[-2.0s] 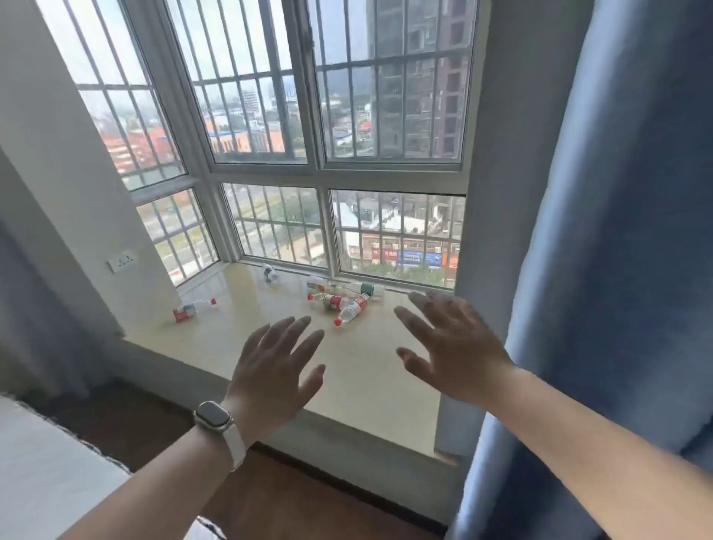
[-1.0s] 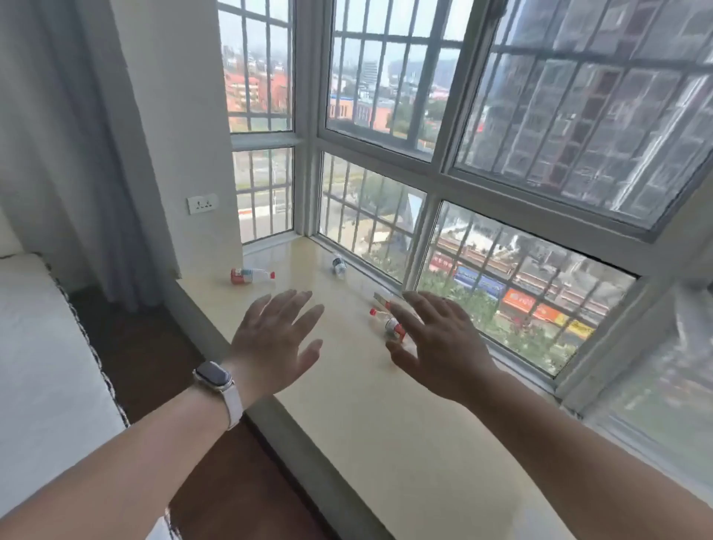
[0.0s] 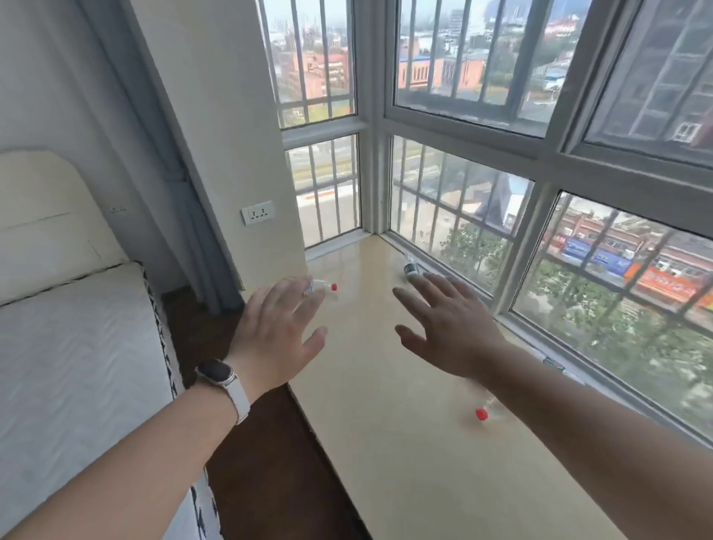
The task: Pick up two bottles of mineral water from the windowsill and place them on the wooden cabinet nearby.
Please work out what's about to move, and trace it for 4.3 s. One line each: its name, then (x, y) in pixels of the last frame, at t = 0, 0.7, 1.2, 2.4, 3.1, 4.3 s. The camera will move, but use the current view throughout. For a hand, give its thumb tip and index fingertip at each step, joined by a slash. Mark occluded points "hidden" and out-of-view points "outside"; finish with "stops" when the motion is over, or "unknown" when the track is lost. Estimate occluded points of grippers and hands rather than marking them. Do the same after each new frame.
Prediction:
red-capped water bottle with red and white label: (480, 363) (480, 363) (480, 363) (479, 367) (467, 366) (469, 376)
red-capped water bottle with red and white label: (494, 402) (494, 402) (494, 402) (512, 399) (505, 410) (537, 411)
left hand: (319, 331)/(316, 296) (448, 289)/(451, 269) (473, 312)/(483, 301) (477, 374)/(483, 358) (456, 355)/(471, 352) (462, 383)/(471, 370)
right hand: (402, 329)/(404, 297) (506, 313)/(515, 296) (516, 339)/(530, 334) (520, 416)/(514, 396) (502, 417)/(517, 410) (523, 415)/(539, 419)

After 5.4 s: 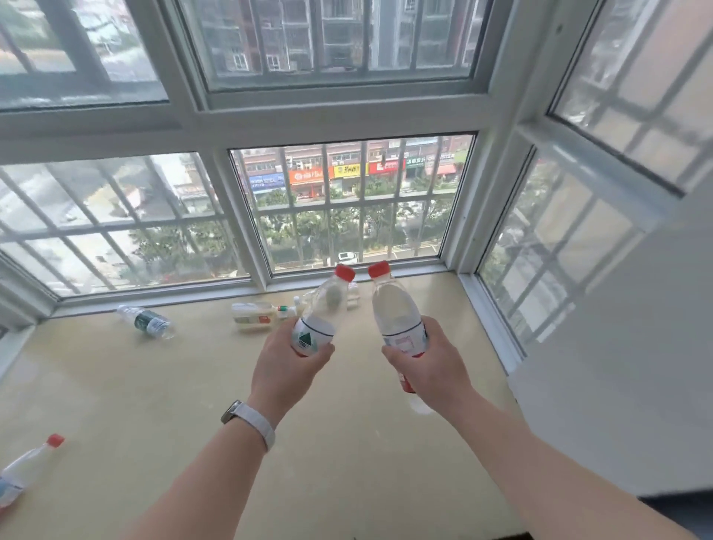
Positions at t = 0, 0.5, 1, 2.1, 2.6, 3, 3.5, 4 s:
red-capped water bottle with red and white label: (315, 328) (333, 351) (604, 452) hidden hidden hidden hidden hidden
red-capped water bottle with red and white label: (402, 335) (439, 399) outside hidden hidden hidden hidden hidden
left hand: (330, 347)/(315, 330) (348, 375)/(335, 352) (614, 498)/(600, 459) unknown
right hand: (388, 350)/(403, 337) (414, 410)/(436, 396) outside unknown

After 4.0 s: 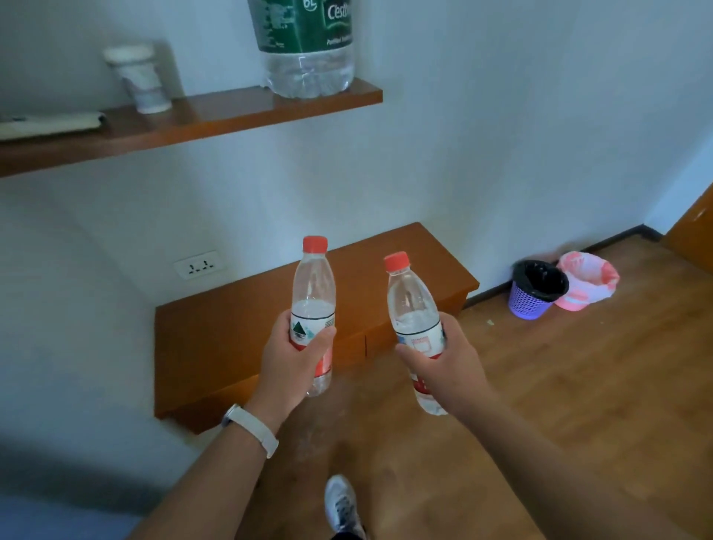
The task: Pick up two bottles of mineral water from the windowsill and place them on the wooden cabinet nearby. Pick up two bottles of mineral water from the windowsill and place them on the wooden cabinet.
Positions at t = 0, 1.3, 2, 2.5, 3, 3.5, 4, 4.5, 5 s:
red-capped water bottle with red and white label: (313, 318) (238, 250) (253, 250) stops
red-capped water bottle with red and white label: (417, 333) (290, 237) (290, 236) (290, 240) stops
left hand: (329, 328)/(309, 308) (253, 252)/(243, 253) (267, 255)/(252, 250) (269, 254)/(252, 252) (272, 254)/(253, 249) (253, 248)/(238, 238) (245, 248)/(238, 243) (267, 237)/(257, 227) (292, 240)/(273, 230)
right hand: (396, 347)/(418, 318) (281, 249)/(291, 236) (284, 249)/(291, 235) (281, 253)/(291, 238) (278, 256)/(289, 238) (292, 239)/(294, 228) (282, 232)/(281, 221) (299, 227)/(294, 212) (317, 222)/(302, 211)

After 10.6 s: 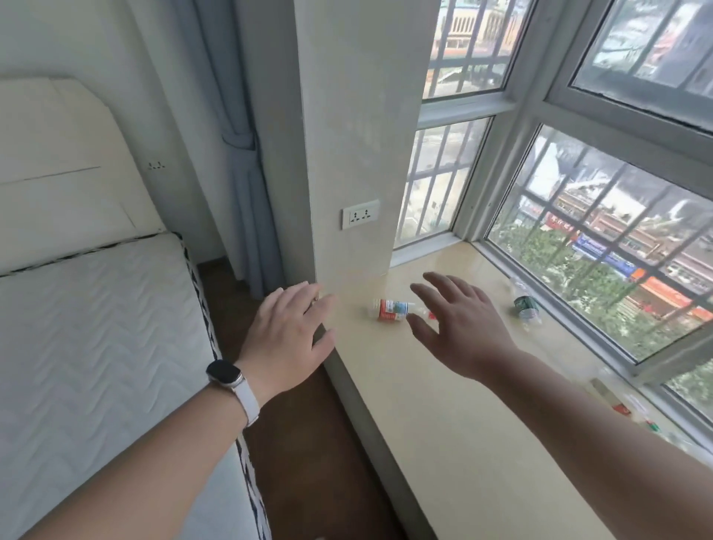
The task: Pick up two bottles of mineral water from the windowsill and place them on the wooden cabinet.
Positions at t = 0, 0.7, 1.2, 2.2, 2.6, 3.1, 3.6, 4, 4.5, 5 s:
red-capped water bottle with red and blue label: (399, 311) (399, 311) (399, 311) (406, 313) (414, 309) (459, 292) (465, 291) (468, 285) (482, 266) (503, 225)
white-capped water bottle with green label: (525, 305) (525, 305) (525, 305) (525, 305) (525, 305) (525, 305) (524, 303) (521, 302) (540, 281) (572, 261)
left hand: (328, 330)/(326, 302) (374, 268)/(374, 253) (413, 261)/(414, 254) (409, 314)/(409, 302) (419, 309)/(418, 298) (464, 294)/(462, 283) (472, 294)/(469, 284) (474, 290)/(473, 277) (487, 273)/(485, 259) (511, 233)/(507, 218)
right hand: (416, 319)/(419, 291) (418, 276)/(423, 264) (457, 262)/(463, 255) (482, 302)/(491, 299) (495, 300)/(505, 300) (514, 305)/(531, 299) (517, 305)/(535, 295) (515, 305)/(534, 296) (529, 281)/(550, 278) (559, 261)/(580, 260)

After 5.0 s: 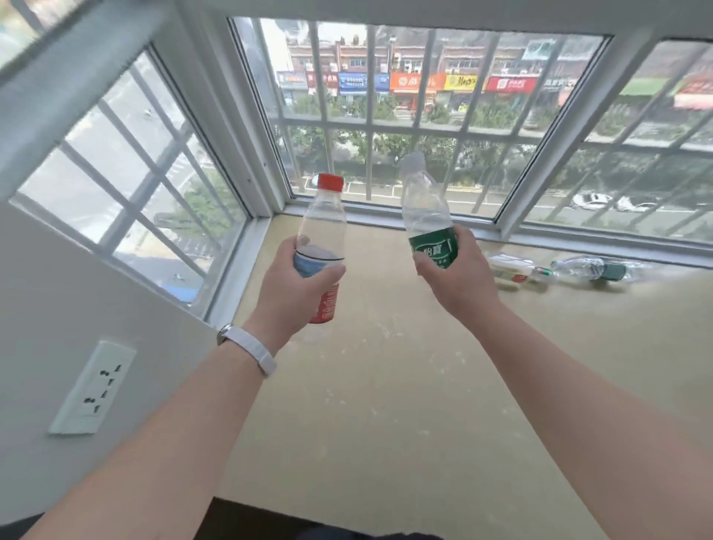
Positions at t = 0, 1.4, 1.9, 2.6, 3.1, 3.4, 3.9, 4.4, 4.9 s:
red-capped water bottle with red and blue label: (320, 255) outside hidden hidden hidden hidden hidden hidden hidden
white-capped water bottle with green label: (431, 238) outside hidden hidden hidden hidden hidden hidden hidden
left hand: (340, 264)/(314, 238) outside unknown
right hand: (420, 253)/(439, 233) outside unknown

